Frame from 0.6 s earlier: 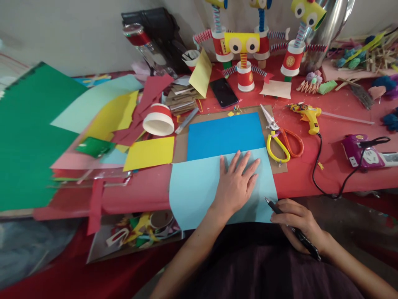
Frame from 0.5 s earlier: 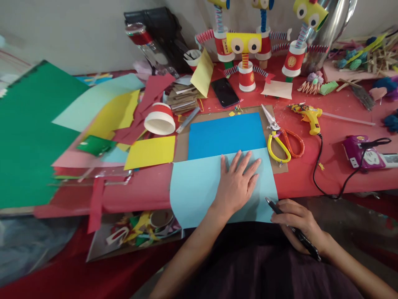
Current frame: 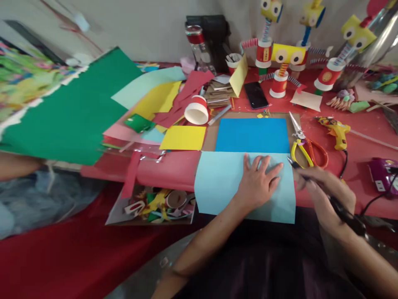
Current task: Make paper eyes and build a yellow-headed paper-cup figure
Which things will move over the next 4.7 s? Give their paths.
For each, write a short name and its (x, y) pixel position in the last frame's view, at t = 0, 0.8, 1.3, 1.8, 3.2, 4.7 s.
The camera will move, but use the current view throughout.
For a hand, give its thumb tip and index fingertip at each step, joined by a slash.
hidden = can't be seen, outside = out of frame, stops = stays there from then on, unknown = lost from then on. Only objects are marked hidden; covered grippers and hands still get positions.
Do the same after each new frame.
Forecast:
black pen: (330, 199) (263, 141) (229, 135) (226, 138) (254, 143) (304, 150)
left hand: (277, 178)/(281, 165) (273, 180)/(274, 169) (274, 179)/(276, 168) (275, 180)/(274, 171) (270, 179)/(272, 167) (271, 180)/(273, 165)
right hand: (301, 180)/(295, 173) (248, 140)/(247, 140) (219, 141)/(220, 142) (218, 144)/(218, 146) (245, 149)/(246, 149) (291, 152)/(290, 154)

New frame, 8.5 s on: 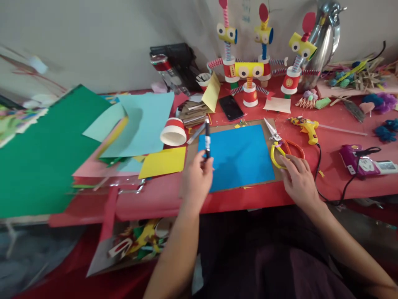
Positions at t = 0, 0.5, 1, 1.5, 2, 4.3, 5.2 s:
black pen: (207, 140) (192, 132) (197, 132) (197, 132) (197, 132) hidden hidden
bright blue paper sheet: (238, 157) (238, 157) (238, 157) (244, 156) (231, 175) hidden (194, 115)
yellow and red scissors: (280, 145) (280, 145) (279, 145) (280, 146) (278, 145) (242, 147) (241, 145)
left hand: (213, 159)/(211, 153) (190, 142)/(192, 136) (198, 166)/(194, 159) (211, 147)/(200, 139) (199, 179)/(196, 168) unknown
right hand: (283, 170)/(276, 155) (282, 170)/(277, 159) (284, 159)/(282, 150) (284, 157)/(282, 149) (284, 157)/(281, 148) (233, 145)/(238, 159) (242, 145)/(237, 158)

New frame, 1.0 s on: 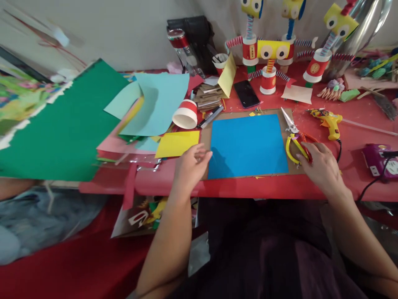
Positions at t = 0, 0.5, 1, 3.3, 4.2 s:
bright blue paper sheet: (247, 147) (257, 146) (244, 163) hidden (210, 99)
yellow and red scissors: (295, 138) (296, 139) (294, 138) (261, 135) (259, 133)
left hand: (211, 151)/(207, 144) (225, 133)/(214, 125) (214, 164)/(210, 153) unknown
right hand: (299, 152)/(297, 144) (299, 151)/(297, 142) (298, 151)/(296, 142) (253, 132)/(254, 148) (260, 133)/(252, 146)

